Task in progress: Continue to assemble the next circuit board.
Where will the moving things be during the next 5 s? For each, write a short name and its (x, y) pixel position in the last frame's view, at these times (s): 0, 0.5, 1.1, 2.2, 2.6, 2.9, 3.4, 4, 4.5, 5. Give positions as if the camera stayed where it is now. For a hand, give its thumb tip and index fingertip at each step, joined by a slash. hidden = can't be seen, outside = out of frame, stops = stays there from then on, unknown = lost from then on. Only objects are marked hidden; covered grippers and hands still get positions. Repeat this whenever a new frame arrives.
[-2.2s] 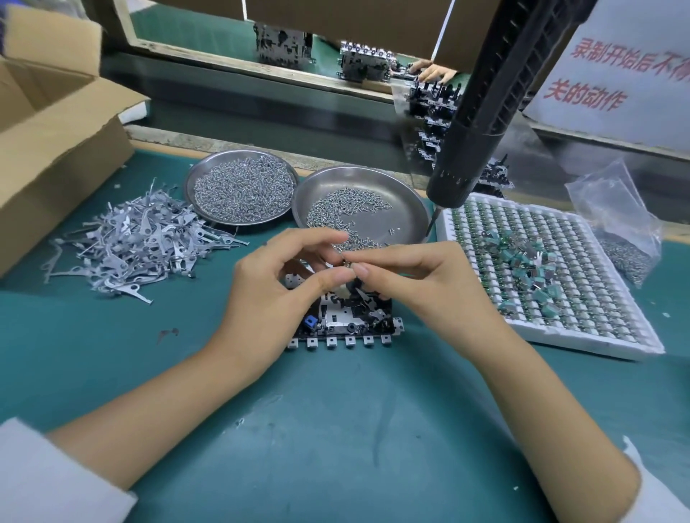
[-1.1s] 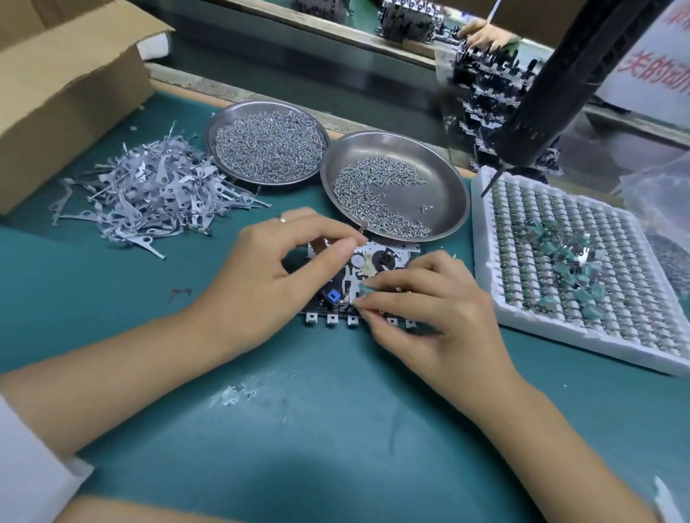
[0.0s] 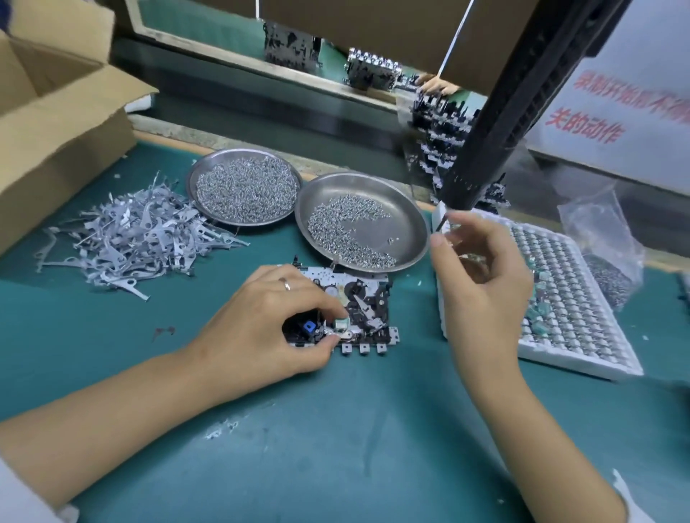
black electric screwdriver: (528, 70) (544, 18) (469, 146) (461, 169) (459, 177) (458, 179) outside stops
left hand: (336, 341)/(343, 319) (342, 342)/(351, 323) (340, 338)/(341, 321) (336, 338)/(339, 323) (336, 338)/(344, 318) (335, 339)/(343, 318) (336, 335)/(337, 316) (338, 330)/(316, 324) (336, 332)/(308, 324) (302, 290)/(313, 272)
right hand: (434, 232)/(447, 209) (472, 75)/(551, 19) (385, 185)/(416, 169) unknown

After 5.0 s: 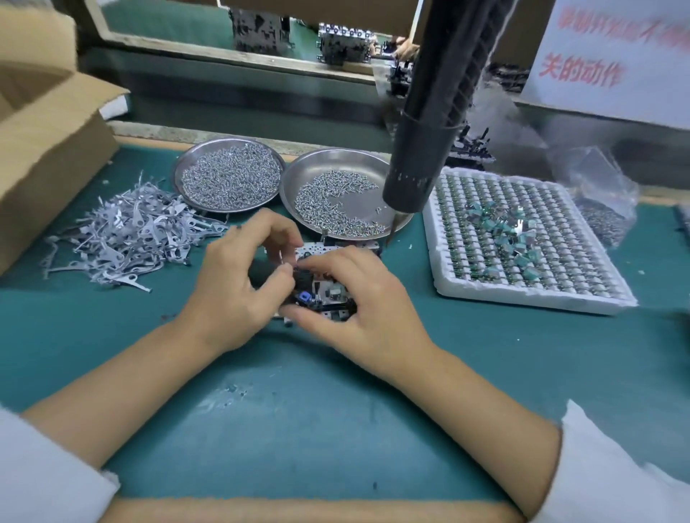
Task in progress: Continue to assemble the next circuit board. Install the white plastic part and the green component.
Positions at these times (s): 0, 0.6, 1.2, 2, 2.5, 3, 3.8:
black and silver mechanism board: (321, 284) (414, 360) (549, 455) outside outside hidden hidden
left hand: (289, 261)/(299, 244) (327, 272)/(326, 274) (417, 321)/(414, 319) (409, 316)/(416, 314) (360, 244)/(369, 229) (429, 152)/(427, 124) (334, 101)/(316, 66)
right hand: (286, 306)/(298, 268) (404, 415)/(406, 380) (475, 450)/(479, 406) outside (383, 269)/(373, 251) (396, 229)/(387, 200) (390, 231)/(387, 198)

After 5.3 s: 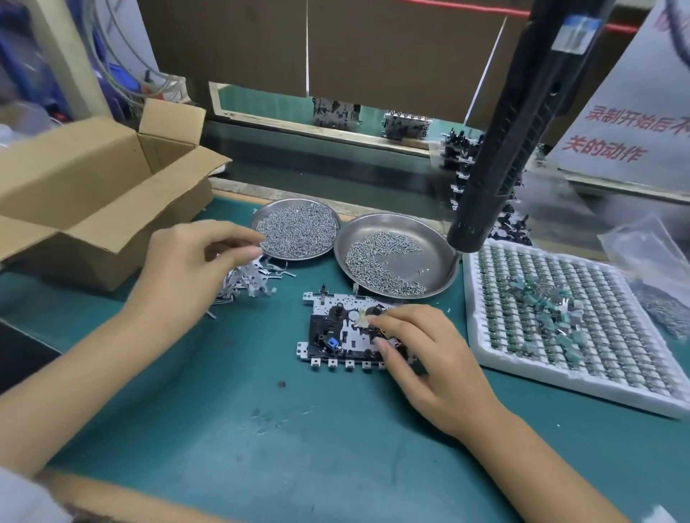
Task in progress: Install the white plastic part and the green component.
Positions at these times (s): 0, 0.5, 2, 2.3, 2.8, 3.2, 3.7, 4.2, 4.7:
flat whitish-gray lever part: hidden (373, 296) (360, 327) (359, 331) (357, 335) (357, 339) stops
left hand: (258, 252)/(265, 239) (372, 299)/(375, 281) (360, 327)/(361, 320) (361, 334)/(361, 328) (356, 338)/(360, 333) (360, 339)/(358, 335) (361, 343)/(356, 336) (357, 347)/(355, 338) (363, 339)/(366, 316)
right hand: (380, 335)/(371, 314) (371, 318)/(368, 306) (380, 328)/(368, 317) (378, 332)/(367, 323) (377, 334)/(364, 322) (378, 342)/(363, 334) (368, 348)/(366, 346) (371, 346)/(369, 345) (390, 318)/(379, 326)

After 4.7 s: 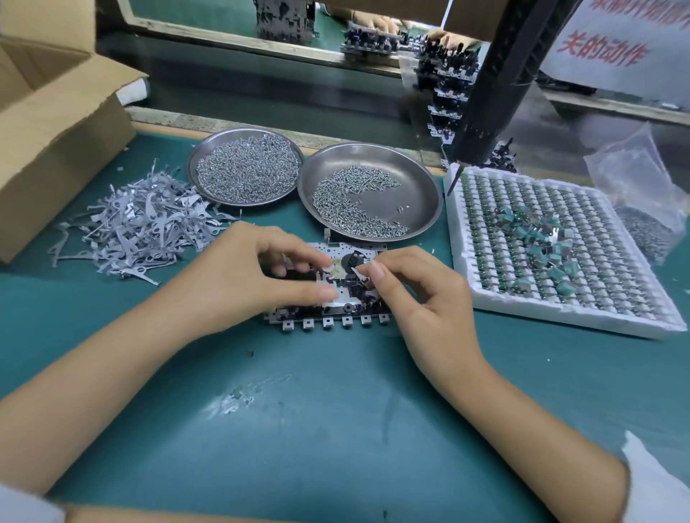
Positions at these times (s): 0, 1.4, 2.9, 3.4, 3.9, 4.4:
left hand: (341, 294)/(343, 266) (255, 157)/(252, 160) (341, 228)/(339, 209) (342, 230)/(342, 201) (342, 228)/(346, 203) (351, 237)/(346, 198)
right hand: (370, 265)/(358, 276) (368, 266)/(357, 277) (358, 218)/(354, 203) (354, 229)/(353, 207) (354, 231)/(353, 204) (358, 236)/(353, 222)

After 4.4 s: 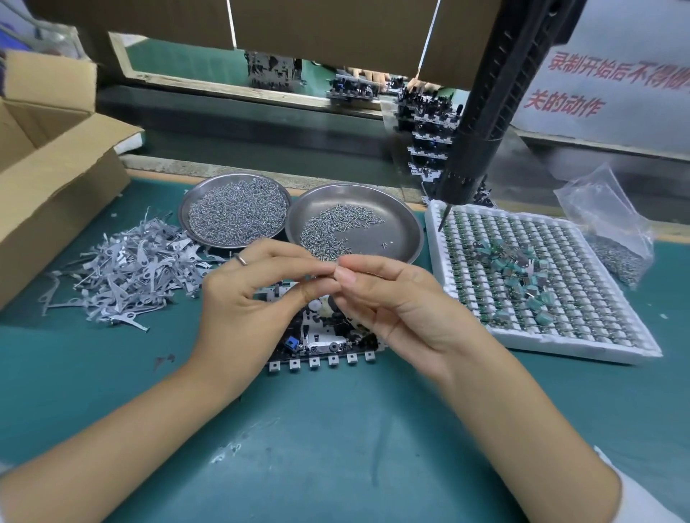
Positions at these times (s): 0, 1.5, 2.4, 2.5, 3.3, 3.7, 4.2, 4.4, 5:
small green and silver component: hidden (362, 274) (342, 270) (341, 270) (338, 274) (333, 279) (319, 331) (318, 332) (320, 339)
left hand: (334, 279)/(328, 243) (336, 280)/(342, 258) (334, 278)/(337, 259) (335, 279)/(339, 259) (338, 281)/(339, 261) (344, 286)/(336, 253) (286, 283)/(294, 273) (277, 269)/(290, 266) (319, 351)/(325, 311)
right hand: (340, 280)/(335, 266) (364, 275)/(357, 267) (347, 276)/(338, 257) (347, 277)/(338, 258) (343, 278)/(331, 260) (338, 284)/(330, 271) (323, 344)/(314, 330) stops

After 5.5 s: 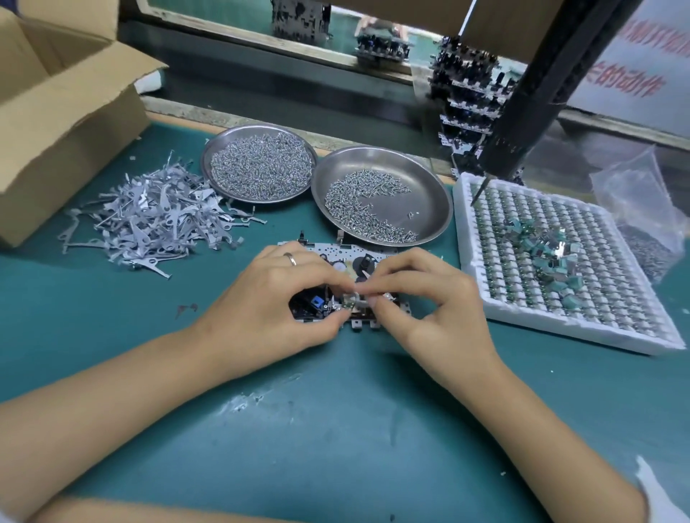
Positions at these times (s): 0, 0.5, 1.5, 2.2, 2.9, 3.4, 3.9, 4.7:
black and silver mechanism board: (345, 287) (345, 287) (345, 287) (345, 287) (345, 287) (345, 287) (333, 292) (581, 406)
black electric screwdriver: (558, 65) outside (469, 100) (464, 110) (477, 114) (553, 45) stops
left hand: (351, 314)/(357, 289) (354, 315)/(359, 298) (345, 315)/(351, 295) (345, 313)/(349, 294) (346, 314)/(355, 295) (351, 313)/(358, 287) (319, 230)/(327, 225) (342, 274)/(345, 262)
right hand: (369, 292)/(353, 279) (495, 47)/outside (375, 153)/(421, 129) (371, 153)/(419, 127) (394, 156)/(437, 136) (493, 213)/(516, 192) (310, 304)/(323, 262) (545, 453)/(561, 445)

